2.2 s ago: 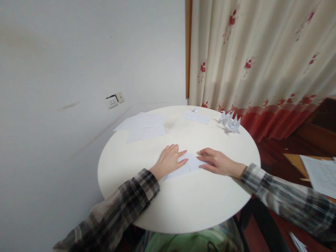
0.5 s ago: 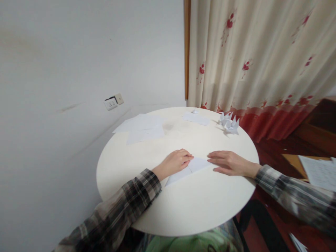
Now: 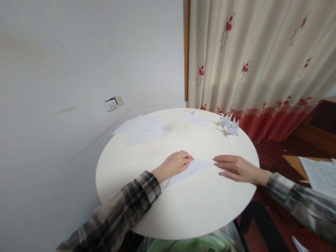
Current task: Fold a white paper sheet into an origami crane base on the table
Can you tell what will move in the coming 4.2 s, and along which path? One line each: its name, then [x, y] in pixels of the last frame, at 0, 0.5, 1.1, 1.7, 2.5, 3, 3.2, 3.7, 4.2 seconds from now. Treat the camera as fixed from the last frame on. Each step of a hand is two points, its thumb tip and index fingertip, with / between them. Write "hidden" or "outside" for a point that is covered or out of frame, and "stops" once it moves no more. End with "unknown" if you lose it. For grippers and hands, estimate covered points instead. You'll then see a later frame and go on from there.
folded white origami paper: [191, 168] [195, 182] [198, 160] [196, 159] [196, 159] stops
left hand: [190, 163]/[194, 162] [190, 174]/[200, 177] [188, 172]/[193, 172] [185, 176]/[191, 173] [183, 176]/[191, 172] [174, 174]/[181, 171] [171, 172]/[179, 170] [179, 172]/[187, 166] [181, 173]/[189, 170]
right hand: [223, 175]/[214, 167] [210, 162]/[210, 166] [211, 171]/[205, 170] [205, 176]/[195, 173] [205, 181]/[196, 173] [204, 180]/[196, 172] [204, 179]/[197, 172] [203, 180]/[195, 172] [203, 179]/[196, 175]

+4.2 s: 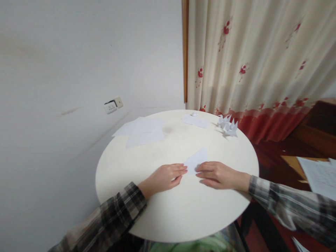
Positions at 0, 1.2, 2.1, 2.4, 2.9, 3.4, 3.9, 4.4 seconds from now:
folded white origami paper: [194, 162] [182, 159] [188, 177] [188, 175] [185, 173] [184, 168] [185, 166] [184, 160]
left hand: [181, 177]/[189, 173] [187, 186]/[188, 176] [189, 172]/[184, 163] [189, 170]/[185, 154] [187, 168]/[184, 150] [185, 151]/[183, 151] [185, 147]/[182, 150] [181, 143]/[179, 147]
right hand: [204, 183]/[196, 179] [219, 173]/[213, 174] [195, 177]/[192, 159] [194, 177]/[192, 164] [189, 178]/[188, 156] [186, 158]/[188, 160] [187, 151]/[193, 159] [186, 148]/[190, 155]

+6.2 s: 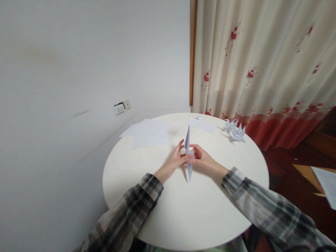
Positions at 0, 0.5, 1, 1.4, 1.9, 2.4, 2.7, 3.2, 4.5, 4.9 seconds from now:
folded white origami paper: [188, 153] [188, 152] [189, 149] [192, 152] [189, 156] [187, 155] [190, 158] [193, 156] [185, 170] [190, 168]
left hand: [191, 155]/[184, 140] [190, 152]/[187, 141] [187, 154]/[183, 139] [187, 153]/[188, 142] [185, 151]/[187, 143] [179, 152]/[185, 148] [184, 153]/[187, 144] [185, 157]/[189, 143] [183, 150]/[183, 150] [187, 161]/[193, 159]
right hand: [189, 161]/[187, 147] [188, 161]/[187, 149] [191, 155]/[188, 149] [192, 151]/[193, 148] [194, 151]/[189, 145] [197, 150]/[192, 145] [198, 150]/[190, 144] [201, 151]/[193, 147] [188, 155]/[188, 151] [193, 158]/[190, 152]

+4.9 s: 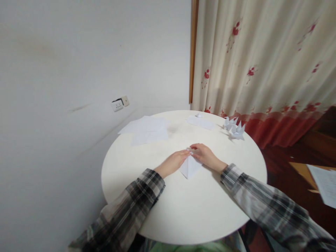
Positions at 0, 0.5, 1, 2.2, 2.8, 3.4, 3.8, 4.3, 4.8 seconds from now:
left hand: [187, 158]/[193, 155] [188, 167]/[191, 155] [192, 178]/[192, 156] [186, 156]/[190, 152] [183, 165]/[187, 162] [182, 176]/[188, 173] [180, 183]/[187, 179] [178, 179]/[186, 177] [181, 168]/[183, 161]
right hand: [193, 154]/[190, 149] [197, 159]/[191, 154] [202, 163]/[193, 154] [195, 157]/[189, 155] stops

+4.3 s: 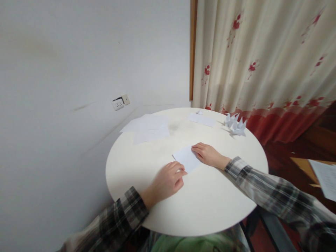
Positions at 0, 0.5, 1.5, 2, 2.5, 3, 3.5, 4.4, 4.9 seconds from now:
folded white origami paper: [187, 158] [190, 160] [191, 163] [192, 163] [191, 162] [191, 162] [197, 161] [196, 156] [192, 153]
left hand: [180, 175]/[188, 173] [183, 164]/[184, 158] [180, 165]/[186, 158] [182, 167]/[186, 158] [179, 167]/[182, 165] [179, 172]/[179, 173] [194, 172]/[195, 151] [194, 161]/[196, 153] [186, 146]/[189, 144]
right hand: [196, 154]/[191, 151] [196, 153]/[190, 152] [194, 155]/[187, 153] [193, 155]/[188, 153] [194, 154]/[188, 153] [194, 154]/[188, 152] [198, 148]/[194, 146] [200, 148]/[192, 145] [200, 147]/[196, 142]

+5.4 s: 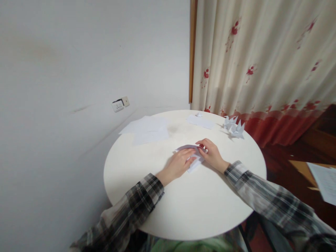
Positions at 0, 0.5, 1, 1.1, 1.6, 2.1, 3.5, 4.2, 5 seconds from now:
left hand: [195, 158]/[197, 153] [192, 158]/[194, 154] [187, 154]/[187, 146] [187, 155]/[187, 146] [191, 165]/[193, 156] [193, 168]/[196, 162] [194, 176]/[199, 166] [194, 177]/[200, 169] [194, 177]/[198, 170]
right hand: [199, 148]/[196, 146] [198, 151]/[196, 149] [203, 156]/[190, 155] [202, 157]/[190, 155] [197, 159]/[194, 158] [195, 157]/[194, 157] [195, 160]/[194, 160] [195, 161]/[194, 161] [199, 158]/[197, 158]

